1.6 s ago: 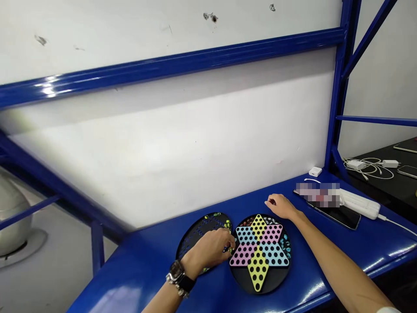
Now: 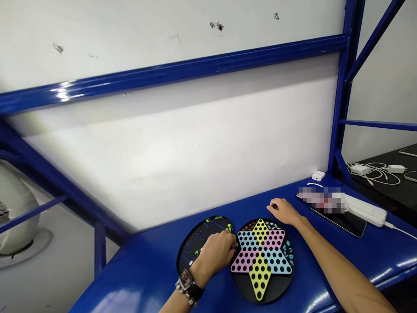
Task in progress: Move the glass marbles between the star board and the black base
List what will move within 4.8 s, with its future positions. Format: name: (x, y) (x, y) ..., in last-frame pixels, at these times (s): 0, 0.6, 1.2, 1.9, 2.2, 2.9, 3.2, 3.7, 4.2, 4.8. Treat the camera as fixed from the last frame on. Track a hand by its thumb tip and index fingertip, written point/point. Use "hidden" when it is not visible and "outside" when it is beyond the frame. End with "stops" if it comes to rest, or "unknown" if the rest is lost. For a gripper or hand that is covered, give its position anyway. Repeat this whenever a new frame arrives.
bunch of orange-red glass marbles: (250, 226) (250, 226) (250, 226) hidden hidden (250, 229) (249, 227) (262, 217) (273, 211) (270, 212)
left hand: (230, 248)/(233, 251) (204, 257)/(205, 260) (247, 243)/(254, 236) (245, 224)/(250, 224) (252, 227)/(251, 224) (254, 227)/(246, 229) (254, 223)/(245, 228) (265, 202)/(262, 208) (250, 226)/(255, 223) (249, 228)/(254, 226)
right hand: (268, 206)/(274, 212) (268, 207)/(273, 213) (268, 206)/(274, 212) (267, 206)/(273, 212) (265, 208)/(267, 212) (255, 221)/(256, 224) (254, 214)/(255, 218) unknown

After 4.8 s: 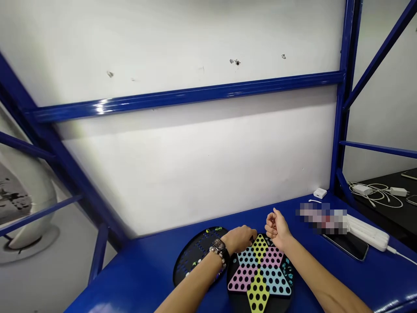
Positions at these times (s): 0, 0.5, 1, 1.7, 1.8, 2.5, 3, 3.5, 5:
bunch of orange-red glass marbles: (272, 228) (271, 228) (270, 229) (268, 230) (269, 231) (268, 231) (269, 230) hidden (211, 261)
left hand: (249, 242)/(255, 242) (253, 235)/(257, 236) (261, 223)/(264, 222) (241, 240)/(251, 244) (244, 240)/(251, 243) (242, 243)/(250, 242) (249, 241)/(249, 242) (270, 231)/(270, 229) (255, 246)/(260, 243)

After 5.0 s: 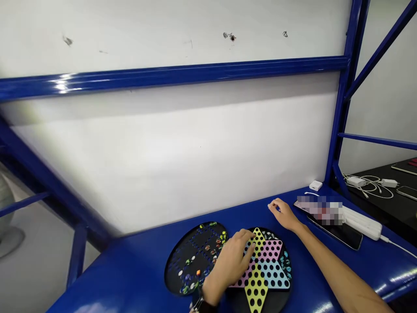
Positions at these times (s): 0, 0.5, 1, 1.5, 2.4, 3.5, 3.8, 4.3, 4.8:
bunch of dark glass marbles: (268, 235) (269, 233) (268, 233) (269, 234) (267, 233) (270, 226) (273, 217) (279, 213) (252, 223)
left hand: (252, 241)/(257, 237) (270, 234)/(264, 232) (274, 236)/(268, 236) (269, 241)/(269, 242) (272, 232)/(267, 235) (272, 214)/(271, 216) (263, 212)/(266, 214) (273, 232)/(270, 241) (240, 215)/(240, 211)
right hand: (267, 204)/(269, 212) (265, 213)/(274, 221) (264, 214)/(274, 224) (264, 214)/(268, 229) (263, 207)/(270, 224) (265, 204)/(267, 215) (268, 203)/(271, 210) (273, 202)/(272, 207) (243, 210)/(247, 223)

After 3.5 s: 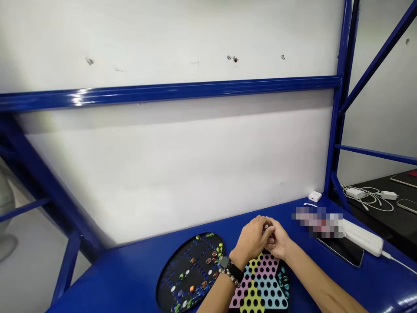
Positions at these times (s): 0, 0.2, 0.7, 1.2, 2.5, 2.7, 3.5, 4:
bunch of dark glass marbles: (269, 238) (273, 228) (278, 225) (251, 235) hidden hidden hidden hidden
left hand: (271, 225)/(270, 228) (262, 223)/(265, 225) (272, 245)/(269, 254) (239, 226)/(238, 222) (287, 285)/(286, 277) (285, 282)/(288, 281) (288, 282)/(285, 278) (291, 278)/(283, 279)
right hand: (264, 215)/(267, 226) (268, 214)/(270, 221) (272, 213)/(272, 218) (242, 221)/(245, 234) (272, 216)/(277, 225) (272, 218)/(276, 226) (270, 223)/(278, 232) (270, 224)/(278, 232)

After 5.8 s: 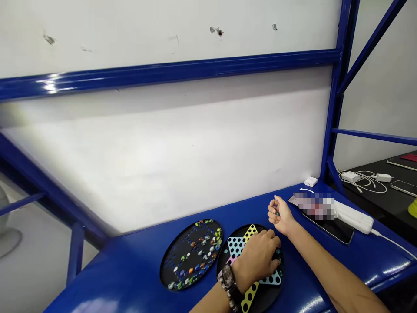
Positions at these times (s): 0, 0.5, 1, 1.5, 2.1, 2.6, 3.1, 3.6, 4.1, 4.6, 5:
star-shaped Chinese checkers board: (251, 267) (251, 267) (251, 267) (251, 267) (251, 267) (251, 267) (251, 267) (251, 267) (251, 268) (253, 250) (252, 245)
bunch of teal glass marbles: (276, 213) (274, 215) (273, 215) (266, 221) (271, 215) (256, 226) (200, 242) (199, 249) stops
left hand: (279, 263)/(279, 251) (278, 258)/(278, 256) (278, 257)/(278, 256) (257, 215)/(257, 216) (275, 260)/(273, 259) (257, 221)/(259, 217) (170, 231)/(175, 228) (203, 232)/(205, 228) (217, 243)/(225, 234) (188, 242)/(194, 239) (202, 260)/(205, 256)
right hand: (273, 195)/(273, 204) (270, 197)/(270, 207) (270, 196)/(269, 208) (263, 201)/(261, 215) (265, 202)/(267, 210) (254, 208)/(254, 222) (196, 239)/(202, 244) (226, 232)/(227, 228) (261, 228)/(258, 222) (270, 220)/(264, 217) (268, 218)/(265, 214)

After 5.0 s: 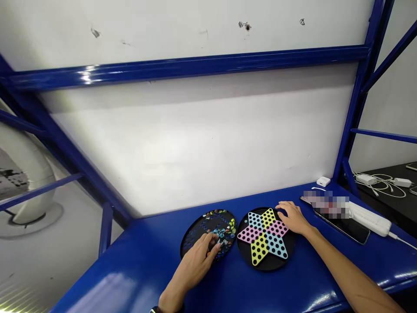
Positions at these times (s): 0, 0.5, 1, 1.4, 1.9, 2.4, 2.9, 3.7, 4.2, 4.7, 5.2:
left hand: (218, 244)/(220, 242) (222, 253)/(219, 256) (226, 250)/(222, 253) (230, 243)/(228, 247) (232, 239)/(229, 242) (234, 240)/(232, 241) (233, 239)/(231, 246) (249, 241)/(242, 248) (250, 231)/(244, 243) (257, 229)/(251, 241) (246, 213)/(252, 226)

